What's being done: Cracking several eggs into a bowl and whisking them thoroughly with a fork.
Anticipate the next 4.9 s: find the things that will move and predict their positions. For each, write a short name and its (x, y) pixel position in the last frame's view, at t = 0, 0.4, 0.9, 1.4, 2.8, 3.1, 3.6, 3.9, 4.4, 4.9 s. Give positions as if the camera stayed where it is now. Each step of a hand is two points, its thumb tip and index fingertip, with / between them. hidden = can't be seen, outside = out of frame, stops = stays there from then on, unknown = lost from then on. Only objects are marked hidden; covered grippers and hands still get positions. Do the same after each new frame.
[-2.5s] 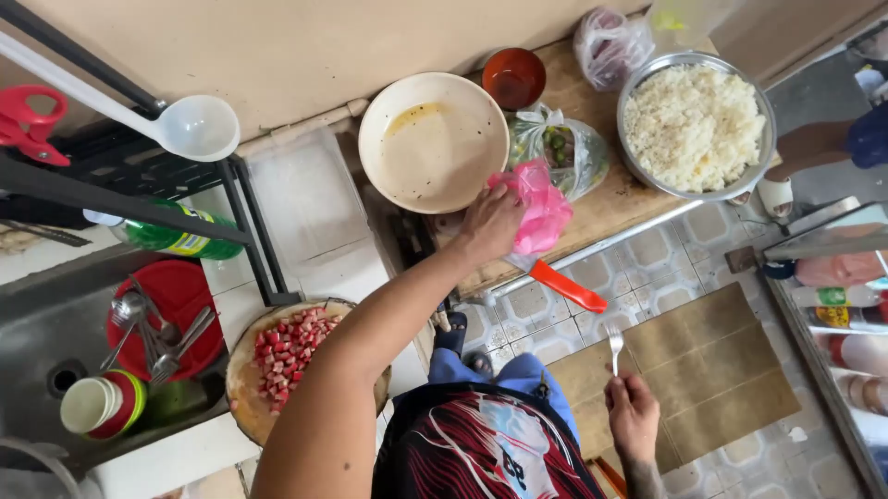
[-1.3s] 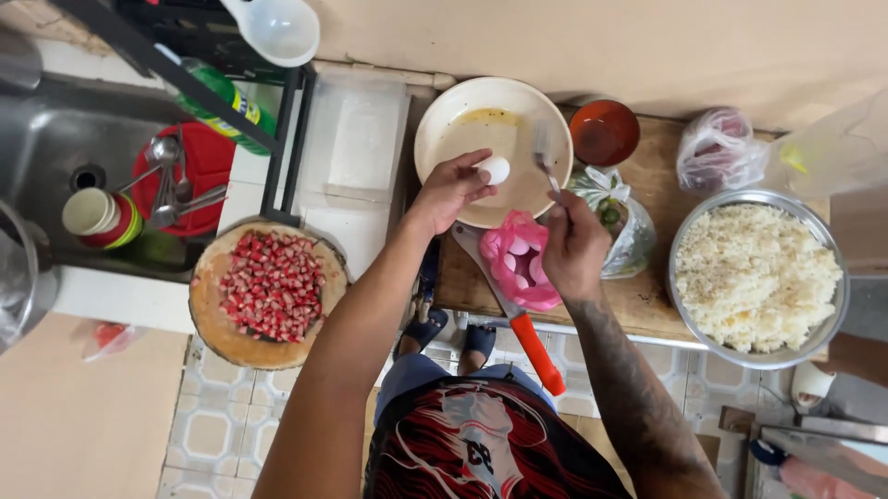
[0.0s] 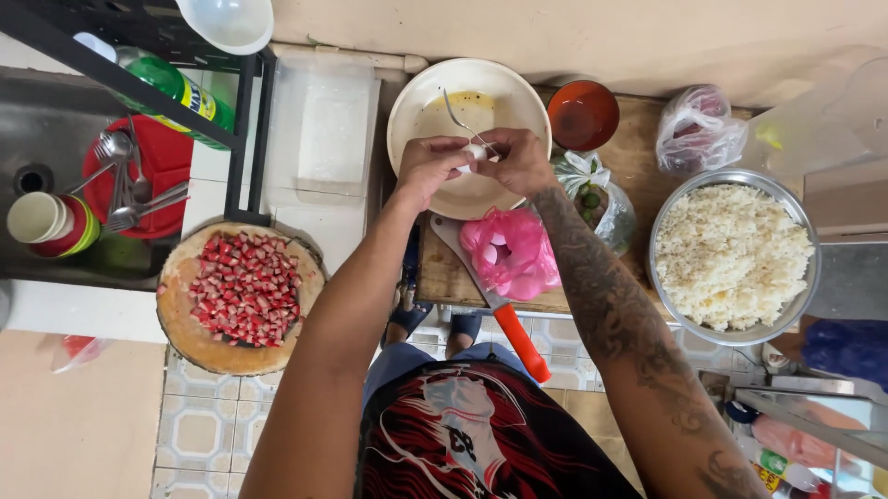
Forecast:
metal fork: (466, 128) (473, 127) (579, 184) (552, 251) (566, 239) (511, 184) (508, 151) (494, 138) (478, 121) (514, 133)
white egg: (472, 157) (478, 144) (512, 202) (556, 261) hidden hidden hidden hidden hidden hidden
white egg: hidden hidden hidden hidden (463, 178) (475, 154) (466, 149) (483, 153) (488, 143) (491, 132)
left hand: (481, 156)/(469, 141) (472, 152)/(478, 134) (498, 205)/(498, 183) (515, 259)/(525, 247) (477, 180)/(465, 156) (472, 162)/(470, 137) (467, 151)/(459, 135) (489, 151)/(479, 136) (489, 150)/(491, 126) (479, 141)/(480, 118)
right hand: (470, 166)/(470, 142) (491, 153)/(479, 127) (545, 192)/(540, 186) (556, 279)/(568, 261) (565, 251)/(571, 244) (523, 202)/(515, 196) (518, 178)/(507, 174) (484, 163)/(487, 138) (492, 155)/(490, 128) (506, 145)/(517, 123)

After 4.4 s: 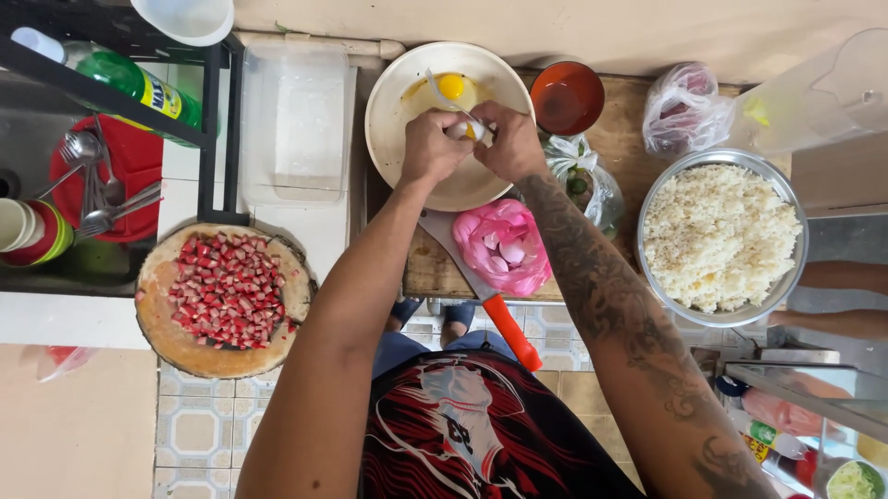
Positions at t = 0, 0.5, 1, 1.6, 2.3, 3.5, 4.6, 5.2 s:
metal fork: (458, 108) (495, 119) (527, 177) (562, 242) hidden (549, 196) (482, 99) (455, 87)
pink plastic bag: (502, 247) (502, 247) (502, 247) (538, 248) (516, 252) (509, 241) stops
white egg: (469, 130) (471, 120) (519, 248) hidden hidden hidden hidden hidden
white egg: hidden hidden hidden hidden (518, 219) (454, 159) (453, 126) (463, 105)
left hand: (471, 138)/(472, 113) (459, 129)/(459, 105) (511, 271)/(515, 239) (508, 212)/(520, 179) (517, 239)/(527, 195) (461, 165)/(453, 150) (459, 118)/(460, 108) (478, 105)/(471, 100)
right hand: (474, 143)/(470, 115) (488, 132)/(498, 109) (525, 259)/(533, 250) (563, 254)/(580, 256) (541, 244)/(558, 231) (563, 227)/(564, 212) (485, 133)/(493, 114) (464, 116)/(462, 93)

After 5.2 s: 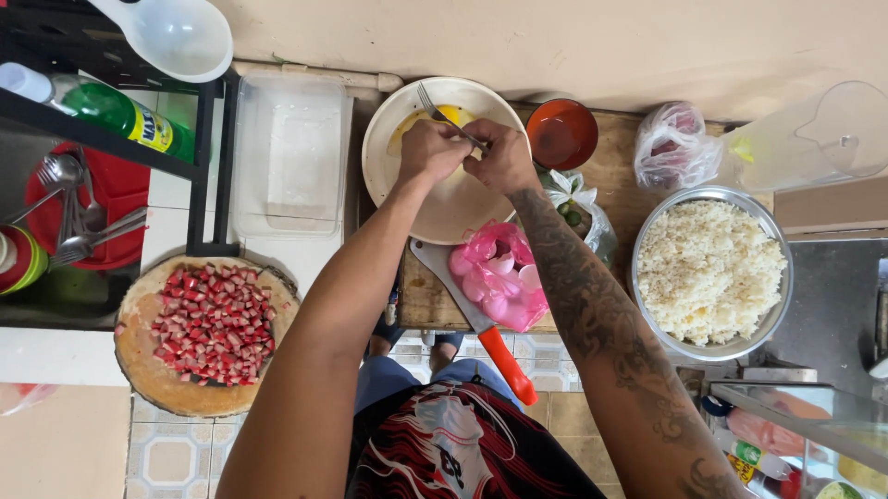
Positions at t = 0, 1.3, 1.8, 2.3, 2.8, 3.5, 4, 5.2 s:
metal fork: (452, 126) (444, 102) (563, 265) (556, 293) (556, 292) (547, 240) (475, 197) (462, 108)
white egg: (459, 143) (420, 155) (527, 259) (518, 276) hidden hidden hidden hidden
white egg: hidden hidden hidden hidden hidden (462, 185) (451, 168) (466, 132)
left hand: (475, 143)/(467, 137) (426, 166)/(423, 137) (521, 273)/(514, 244) (494, 298)/(503, 294) (519, 307)/(521, 295) (474, 206)/(475, 165) (454, 179)/(452, 149) (462, 135)/(468, 120)
right hand: (461, 154)/(460, 131) (472, 122)/(473, 119) (566, 267)/(562, 275) (538, 312)/(550, 296) (557, 312)/(557, 309) (556, 271)/(552, 255) (488, 228)/(482, 217) (478, 143)/(472, 123)

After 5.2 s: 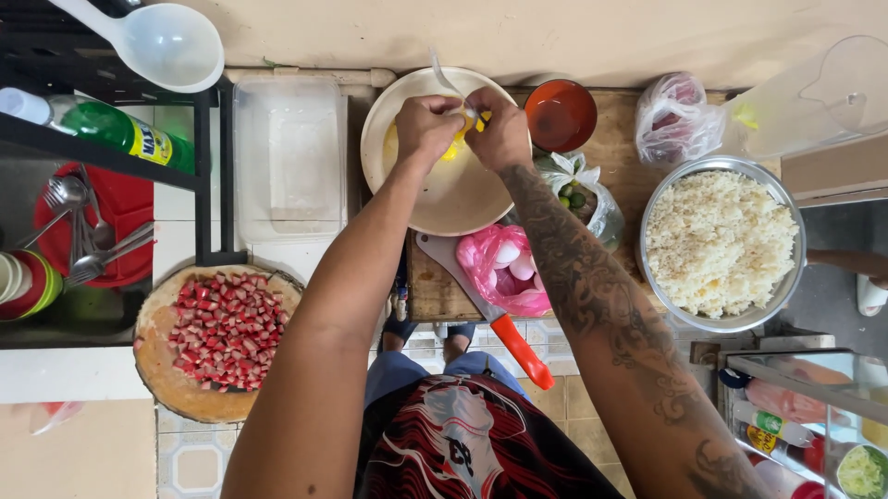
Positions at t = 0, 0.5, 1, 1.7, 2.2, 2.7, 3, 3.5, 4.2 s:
metal fork: (457, 93) (514, 178) (572, 265) (562, 285) (568, 246) (560, 166) (512, 97) (473, 167) (456, 136)
pink plastic bag: (502, 269) (502, 269) (502, 269) (536, 271) (513, 271) stops
white egg: (462, 118) (467, 106) (530, 270) (552, 258) (552, 258) (552, 258) (552, 258) hidden hidden
white egg: hidden hidden hidden hidden (430, 146) (424, 177) (402, 175) (426, 165) (445, 161)
left hand: (459, 120)/(463, 105) (439, 119)/(453, 95) (522, 293)/(528, 269) (533, 276)/(544, 252) (436, 155)/(429, 126) (430, 191)/(424, 160) (409, 188)/(404, 159) (424, 171)/(424, 146) (451, 155)/(444, 142)
right hand: (476, 127)/(468, 108) (491, 117)/(501, 101) (542, 287)/(563, 272) (560, 303)/(566, 296) (586, 271)/(585, 264) (570, 199)/(563, 195) (546, 110)/(532, 100) (497, 196)/(485, 188) (455, 170)/(460, 149)

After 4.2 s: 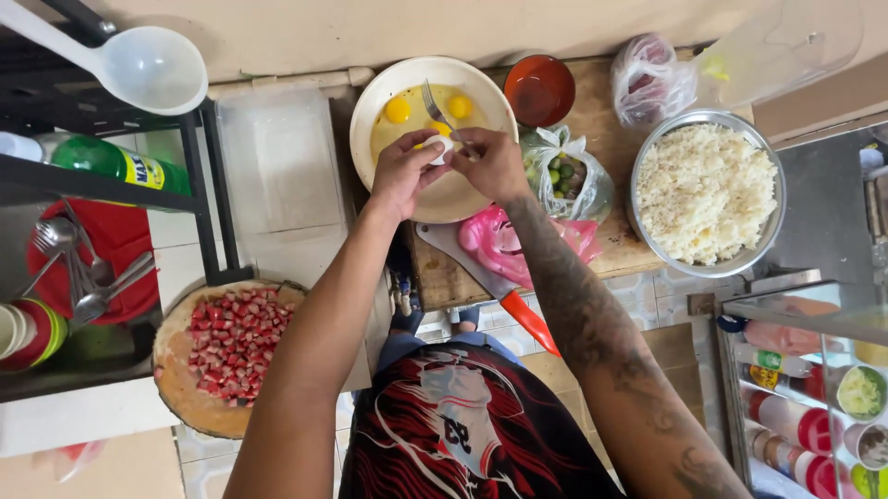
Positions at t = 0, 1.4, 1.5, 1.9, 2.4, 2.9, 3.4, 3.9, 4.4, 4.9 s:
metal fork: (447, 123) (452, 111) (452, 110) (452, 105) (469, 82) (532, 123) (560, 250) (598, 266) stops
pink plastic bag: (516, 249) (516, 249) (516, 249) (516, 249) (516, 249) (516, 249) (541, 244) (534, 252) (545, 242) (542, 245)
white egg: (438, 150) (456, 139) (455, 139) (466, 131) (468, 98) (515, 150) (553, 235) hidden hidden hidden
left hand: (444, 143)/(434, 131) (468, 135)/(457, 127) (470, 133)/(459, 126) (468, 135)/(459, 124) (454, 111)/(470, 86) (514, 161)/(511, 131) (539, 259)/(542, 250) (539, 260)/(548, 247) (555, 265)/(550, 257) (558, 258)/(573, 248)
right hand: (450, 157)/(452, 136) (456, 140)/(459, 120) (457, 139)/(460, 121) (470, 139)/(467, 119) (500, 107)/(481, 81) (518, 164)/(528, 147) (554, 269)/(564, 255) (585, 285)/(584, 278) (580, 292)/(579, 289) (574, 288)/(576, 285)

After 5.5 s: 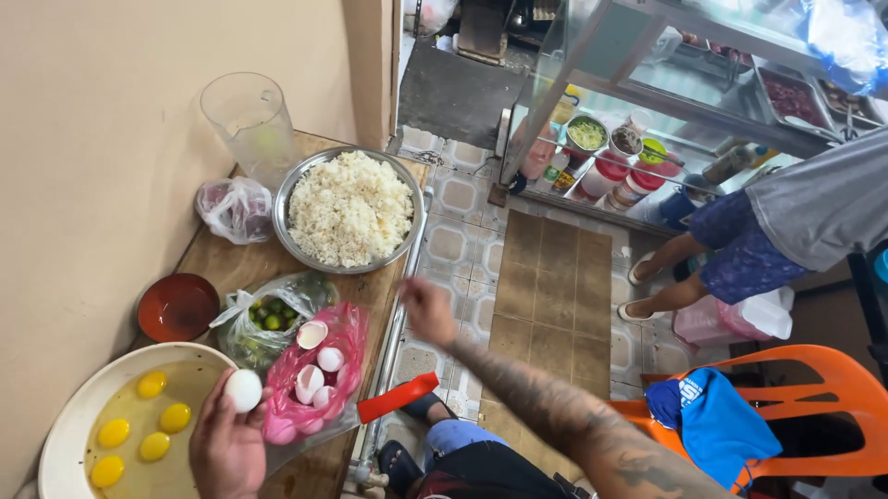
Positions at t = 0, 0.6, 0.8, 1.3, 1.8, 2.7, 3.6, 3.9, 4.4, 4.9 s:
metal fork: (372, 221) (392, 99) (235, 379) (176, 445) (108, 439) (95, 404) (344, 342) (347, 345) (358, 344) (375, 357)
white egg: (243, 391) (193, 426) (153, 447) (145, 457) (151, 439) (110, 423) (328, 361) (330, 359) hidden hidden
left hand: (230, 398)/(230, 373) (189, 448)/(171, 421) (153, 459)/(127, 442) (143, 464)/(117, 452) (156, 437)/(129, 433) (114, 437)/(82, 431) (341, 372)/(345, 372) (350, 377)/(351, 371) (358, 382)/(348, 358) (334, 389)/(315, 364)
right hand: (409, 290)/(400, 293) (411, 119)/(408, 131) (271, 382)/(254, 386) (229, 439)/(210, 439) (156, 448)/(136, 432) (128, 419)/(127, 396) (357, 362)/(363, 349) (365, 371)/(362, 358) (372, 360)/(368, 356) (382, 354)/(379, 348)

